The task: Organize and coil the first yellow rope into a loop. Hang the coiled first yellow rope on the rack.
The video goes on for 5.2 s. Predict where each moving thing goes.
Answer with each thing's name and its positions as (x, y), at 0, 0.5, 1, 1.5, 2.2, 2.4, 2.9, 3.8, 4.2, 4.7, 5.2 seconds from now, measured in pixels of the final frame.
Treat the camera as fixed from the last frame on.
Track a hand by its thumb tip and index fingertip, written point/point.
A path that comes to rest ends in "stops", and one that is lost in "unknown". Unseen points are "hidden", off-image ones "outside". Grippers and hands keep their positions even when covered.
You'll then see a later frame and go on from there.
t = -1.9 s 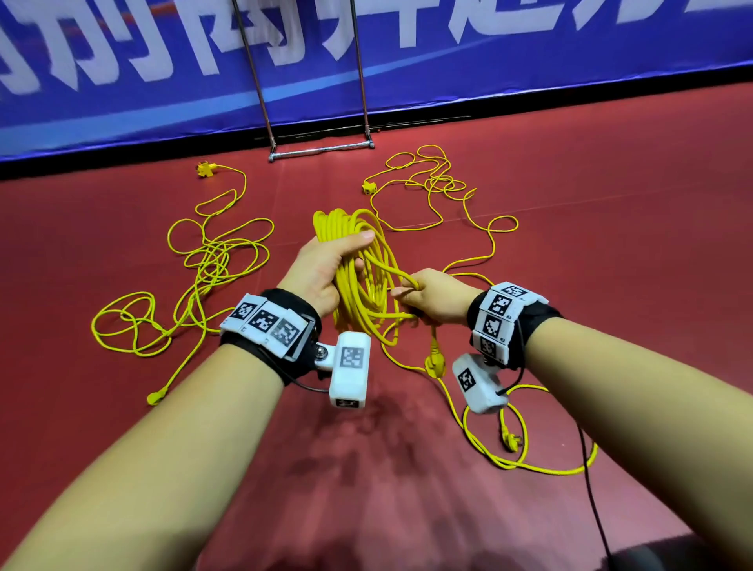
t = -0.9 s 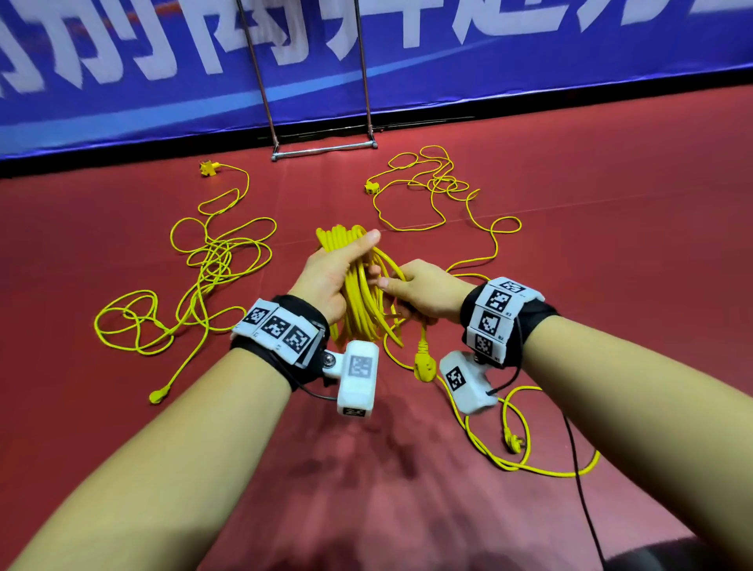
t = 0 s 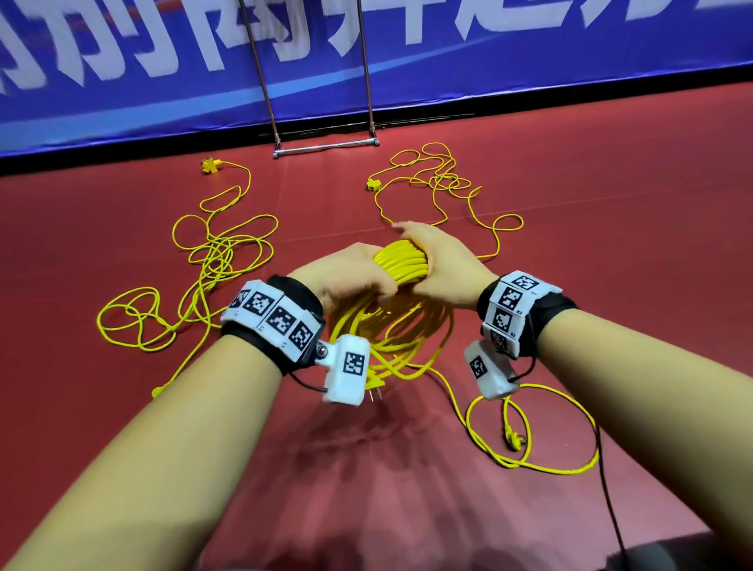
coiled yellow power cord: (397, 308) (401, 310) (390, 293) (365, 263) outside outside outside outside outside outside outside
left hand: (383, 303)/(388, 281) (393, 281)/(391, 271) (358, 266)/(355, 261) (333, 239)/(333, 223) outside outside outside outside outside outside outside
right hand: (407, 287)/(396, 247) (406, 278)/(420, 269) (403, 263)/(410, 259) (383, 234)/(393, 232) outside outside outside outside outside outside outside

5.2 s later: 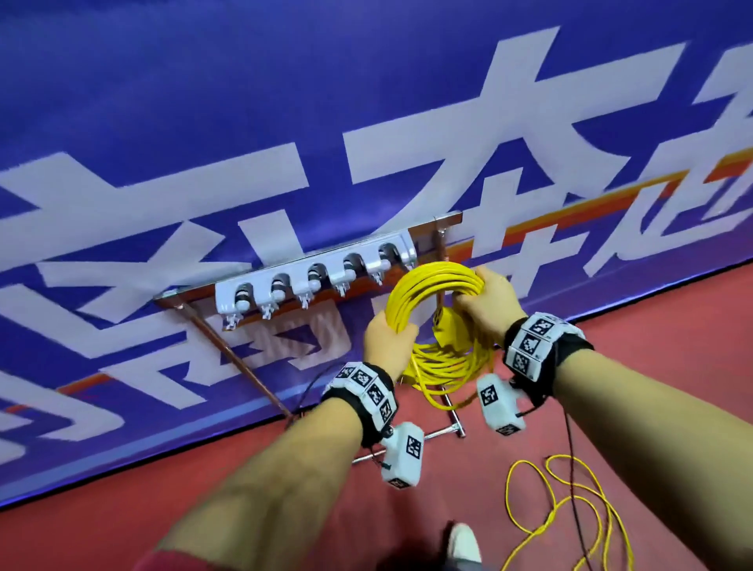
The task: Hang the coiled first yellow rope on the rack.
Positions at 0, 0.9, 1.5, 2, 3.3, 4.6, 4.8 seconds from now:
coiled yellow power cord: (439, 330) (420, 284) (413, 274) stops
left hand: (413, 327)/(409, 328) (409, 289)/(404, 281) (406, 283)/(403, 281) (409, 273)/(409, 273) (389, 277)/(387, 290) (393, 275)/(393, 249) (401, 281)/(397, 255)
right hand: (458, 298)/(465, 295) (426, 278)/(429, 271) (419, 270)/(421, 262) (420, 263)/(421, 255) (421, 259)/(425, 253) (429, 274)/(412, 237) (426, 285)/(416, 244)

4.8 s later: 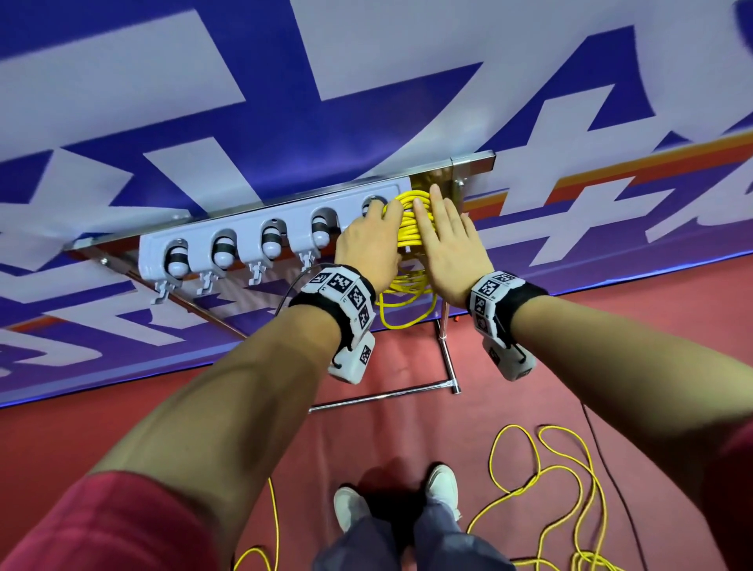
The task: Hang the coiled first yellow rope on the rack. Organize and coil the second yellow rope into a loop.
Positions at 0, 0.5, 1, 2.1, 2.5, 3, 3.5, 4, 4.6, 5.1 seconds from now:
left hand: (392, 256)/(390, 218) (396, 246)/(383, 214) (391, 245)/(393, 199) (387, 256)/(389, 208) (368, 268)/(374, 233) (275, 358)/(286, 283) outside/(320, 570) outside unknown
right hand: (429, 260)/(421, 202) (411, 247)/(416, 187) (413, 247)/(418, 199) (428, 241)/(424, 194) (422, 256)/(426, 198) (383, 325)/(409, 234) outside/(444, 563) outside unknown

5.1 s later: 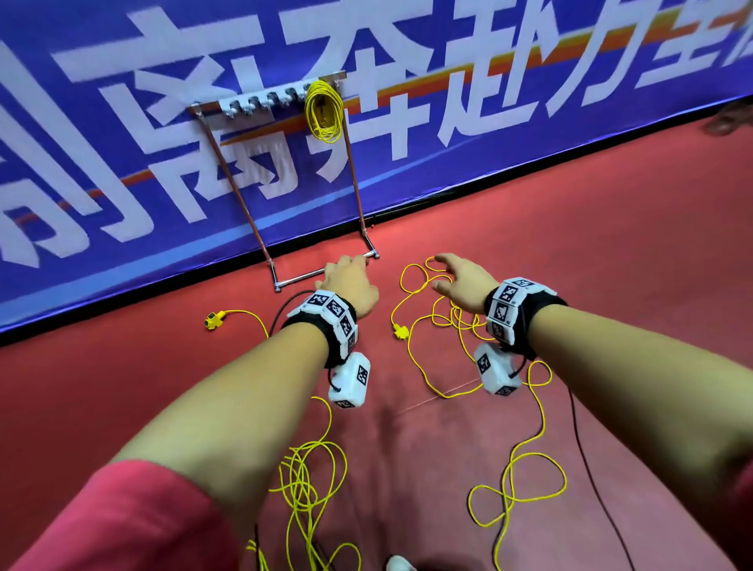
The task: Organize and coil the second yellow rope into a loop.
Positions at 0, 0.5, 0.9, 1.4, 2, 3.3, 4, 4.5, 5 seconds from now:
loose yellow power cord: (476, 365) (476, 365) (476, 365) (476, 365) (476, 365) outside outside outside outside
left hand: (369, 287)/(363, 264) (515, 443)/(495, 414) (626, 557)/(598, 518) outside/(661, 562) outside outside outside outside outside
right hand: (432, 284)/(438, 257) (590, 437)/(586, 396) outside/(733, 530) outside/(731, 549) outside outside outside outside outside

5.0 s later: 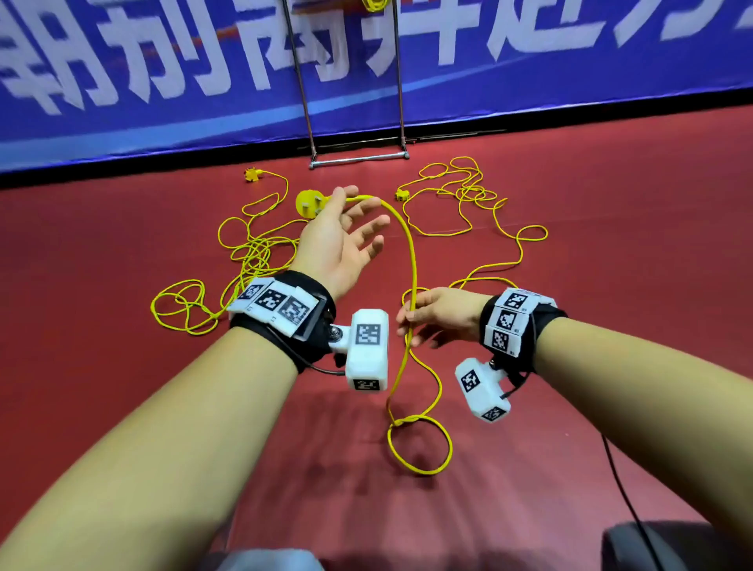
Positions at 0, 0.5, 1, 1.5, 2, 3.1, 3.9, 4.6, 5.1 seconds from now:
loose yellow power cord: (429, 283) (411, 297) (416, 298) (438, 287) (447, 278) (437, 303) (431, 289) (430, 301) (434, 293)
left hand: (339, 191)/(356, 193) (375, 292)/(387, 267) (391, 287)/(402, 291) (377, 248)/(391, 241) (316, 259)/(320, 258) (372, 319)/(389, 322) (392, 296)/(396, 298) (393, 292)/(395, 291) (384, 316)/(380, 306)
right hand: (407, 317)/(400, 320) (398, 238)/(388, 238) (408, 247)/(393, 226) (415, 347)/(390, 339) (428, 308)/(436, 312) (419, 325)/(402, 322) (444, 262)/(448, 261) (407, 291)/(402, 299) (444, 261)/(437, 262)

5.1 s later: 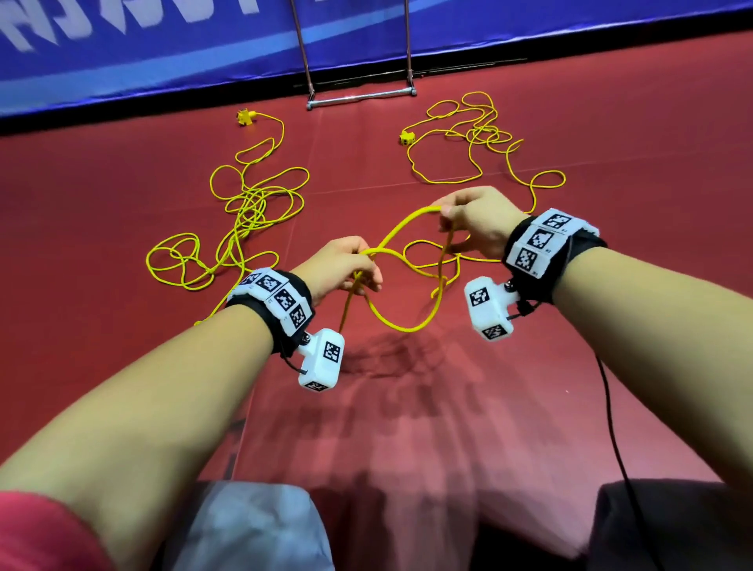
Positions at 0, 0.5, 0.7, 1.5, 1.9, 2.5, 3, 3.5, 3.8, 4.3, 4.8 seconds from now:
loose yellow power cord: (433, 247) (431, 263) (436, 272) (430, 269) (441, 270) (437, 275) (435, 271) (443, 263) (448, 264) (459, 258) (460, 240)
left hand: (374, 272)/(370, 261) (389, 273)/(386, 266) (399, 275)/(395, 268) (379, 275)/(374, 270) (393, 279)/(385, 272) (397, 284)/(379, 282) (374, 266)/(366, 272) (349, 284)/(337, 285) (345, 276)/(335, 284) (370, 252)/(378, 264) (423, 237)/(427, 241)
right hand: (443, 211)/(434, 212) (427, 244)/(403, 216) (414, 253)/(399, 262) (423, 247)/(403, 232) (401, 254)/(400, 261) (408, 268)/(412, 272) (421, 230)/(419, 251) (457, 204)/(449, 219) (456, 215)/(454, 222) (472, 327)/(478, 337) (457, 225)/(436, 253)

